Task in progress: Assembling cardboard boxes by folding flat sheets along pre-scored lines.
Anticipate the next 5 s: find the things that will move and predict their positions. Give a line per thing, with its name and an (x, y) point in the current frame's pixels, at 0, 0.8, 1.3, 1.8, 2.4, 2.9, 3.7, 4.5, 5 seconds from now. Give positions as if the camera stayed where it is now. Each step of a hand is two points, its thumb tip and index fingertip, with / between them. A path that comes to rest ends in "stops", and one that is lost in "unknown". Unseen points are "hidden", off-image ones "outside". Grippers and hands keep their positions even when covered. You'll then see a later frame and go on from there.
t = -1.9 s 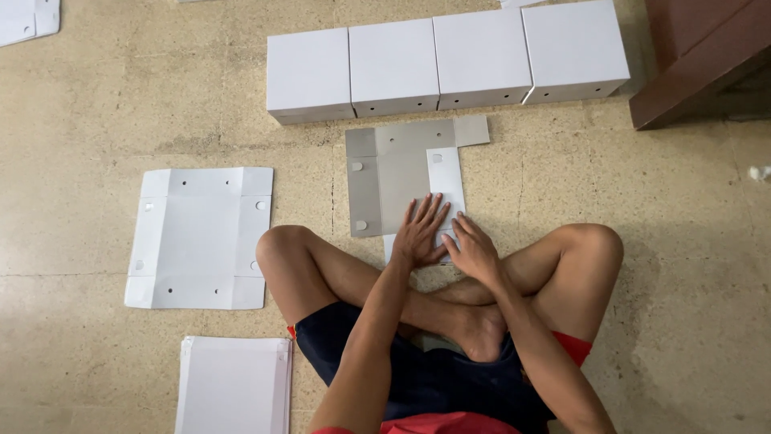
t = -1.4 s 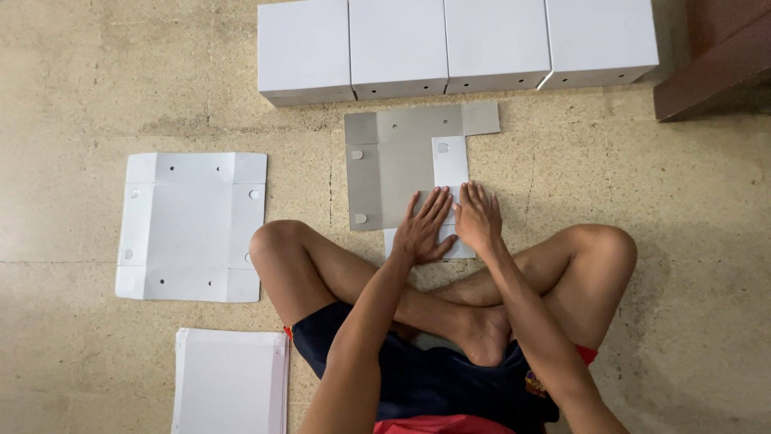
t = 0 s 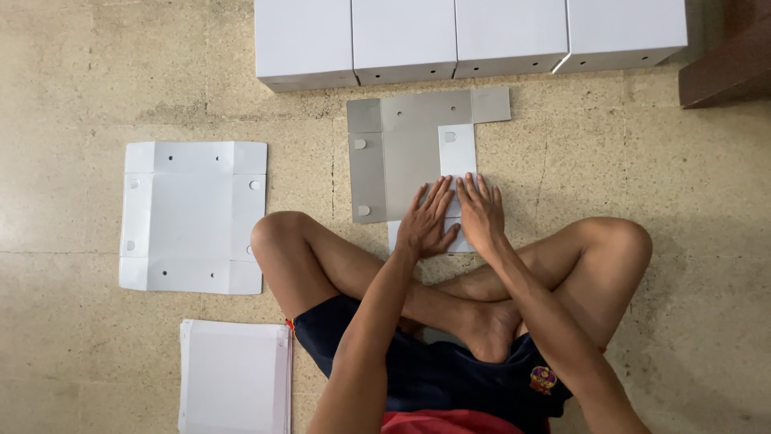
left hand: (458, 227)/(455, 192) (465, 241)/(457, 189) (466, 240)/(454, 185) (454, 216)/(469, 192) (460, 222)/(466, 190) (460, 225)/(462, 188) (464, 223)/(463, 185) (455, 215)/(457, 185) (450, 214)/(457, 185)
right hand: (464, 209)/(458, 180) (458, 161)/(466, 143) (465, 178)/(467, 156) (453, 244)/(474, 224) (444, 259)/(470, 238) (463, 214)/(464, 190) (464, 154)/(455, 133) (469, 274)/(469, 246) (460, 244)/(466, 225)

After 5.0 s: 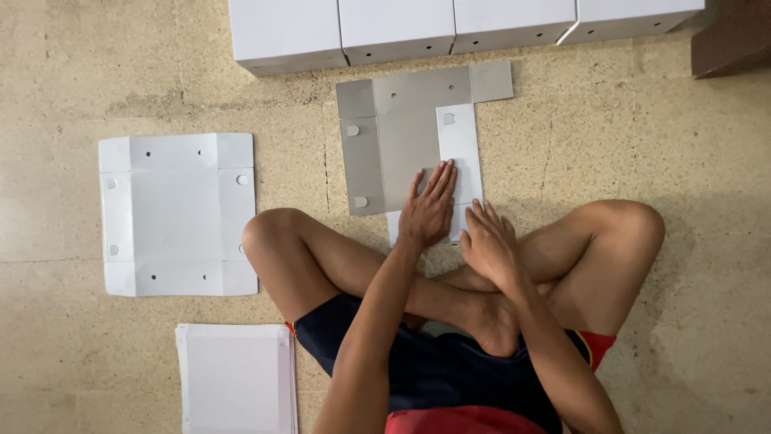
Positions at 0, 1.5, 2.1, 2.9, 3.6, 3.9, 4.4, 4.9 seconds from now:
left hand: (449, 200)/(457, 169) (459, 210)/(466, 175) (463, 212)/(470, 171) (464, 213)/(469, 175) (462, 214)/(466, 179) (463, 214)/(467, 183) (464, 215)/(469, 177) (462, 216)/(464, 183)
right hand: (461, 231)/(467, 210) (464, 154)/(466, 122) (495, 118)/(513, 100) (442, 128)/(446, 101) (429, 124)/(446, 97) (437, 119)/(444, 93) (437, 112)/(442, 83) (421, 125)/(438, 104)

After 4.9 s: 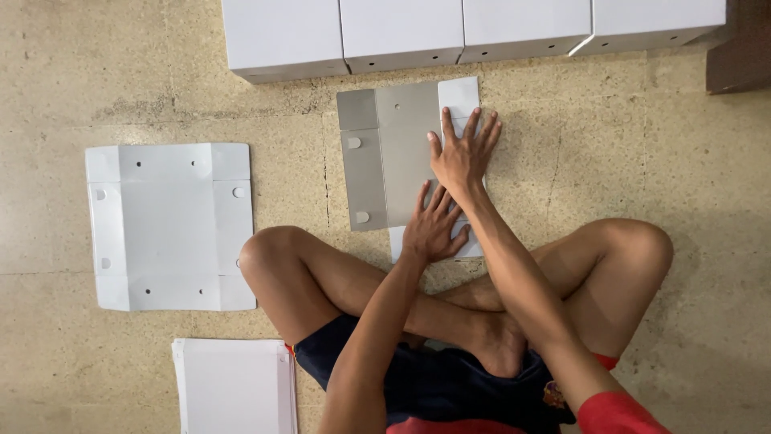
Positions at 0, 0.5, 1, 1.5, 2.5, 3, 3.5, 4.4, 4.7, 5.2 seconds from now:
grey and white cardboard box sheet: (413, 171) (414, 170) (415, 169) (414, 172) (417, 173) (433, 172) stops
left hand: (467, 228)/(470, 195) (470, 223)/(474, 184) (458, 222)/(457, 196) (447, 212)/(441, 192) (362, 195)/(329, 185) (416, 231)/(403, 214) (401, 208)/(394, 178) (412, 163)/(396, 125) (402, 202)/(394, 136) (398, 224)/(397, 148)
right hand: (426, 134)/(444, 111) (439, 119)/(451, 89) (455, 169)/(447, 142) (438, 203)/(448, 171) (398, 259)/(438, 197) (419, 257)/(419, 196) (398, 260)/(415, 203) stops

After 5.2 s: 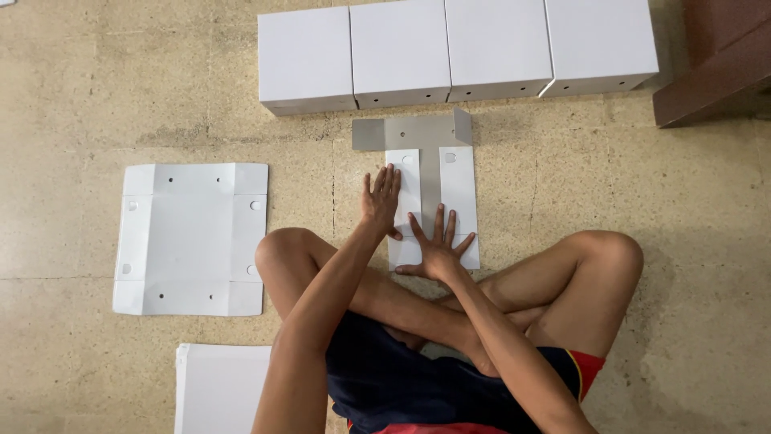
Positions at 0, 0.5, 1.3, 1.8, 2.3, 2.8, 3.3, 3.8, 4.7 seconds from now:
left hand: (398, 242)/(398, 173) (399, 196)/(406, 161) (396, 185)/(404, 155) (396, 188)/(403, 164) (391, 206)/(403, 180) (410, 228)/(391, 186) (392, 177)/(366, 156) (405, 186)/(396, 162) (414, 168)/(393, 137)

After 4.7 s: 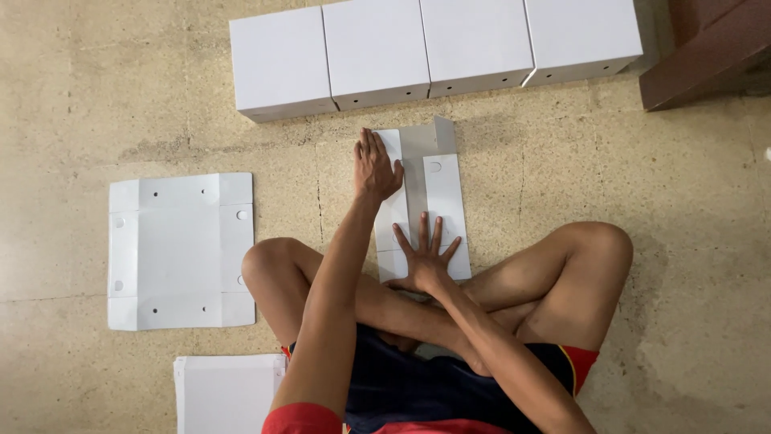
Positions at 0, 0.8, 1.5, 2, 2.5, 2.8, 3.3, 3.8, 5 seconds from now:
left hand: (399, 166)/(375, 135) (403, 183)/(379, 156) (396, 193)/(387, 165) (414, 204)/(403, 180) (428, 236)/(421, 197) (433, 253)/(432, 205) (441, 247)/(445, 209) (438, 244)/(444, 210) (422, 218)/(408, 199)
right hand: (386, 284)/(396, 225) (386, 284)/(397, 227) (387, 282)/(395, 227) (385, 269)/(401, 218) (424, 257)/(423, 201) (419, 251)/(426, 202) (416, 166)/(431, 143) (421, 140)/(431, 124) (417, 169)/(420, 141)

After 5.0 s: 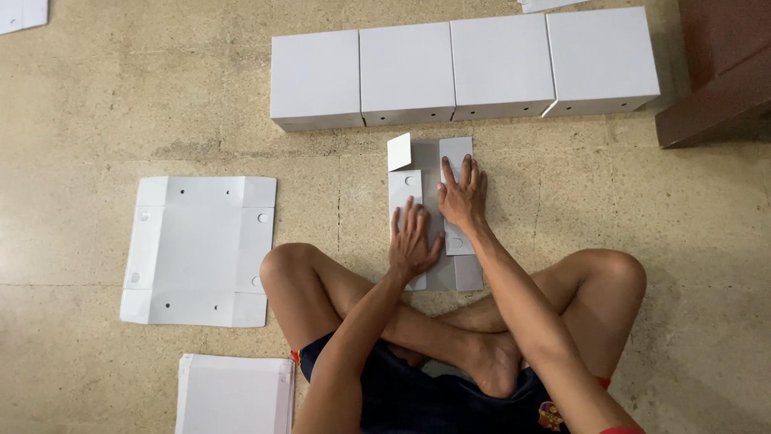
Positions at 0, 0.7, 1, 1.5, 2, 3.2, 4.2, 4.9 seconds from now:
grey and white cardboard box sheet: (434, 213) (435, 214) (436, 213) (437, 213) (438, 219) (434, 227) (433, 230) (432, 241)
left hand: (442, 234)/(429, 215) (414, 185)/(405, 155) (404, 170)/(392, 140) (396, 143)/(403, 135) (403, 164)/(401, 158) (389, 185)/(391, 169) (392, 182)/(395, 168) (385, 215)/(372, 173)
right hand: (439, 187)/(444, 160) (448, 175)/(461, 147) (463, 162)/(471, 145) (464, 155)/(478, 142) (455, 154)/(469, 136) (470, 180)/(467, 164) (475, 187)/(475, 151) (461, 197)/(466, 160)

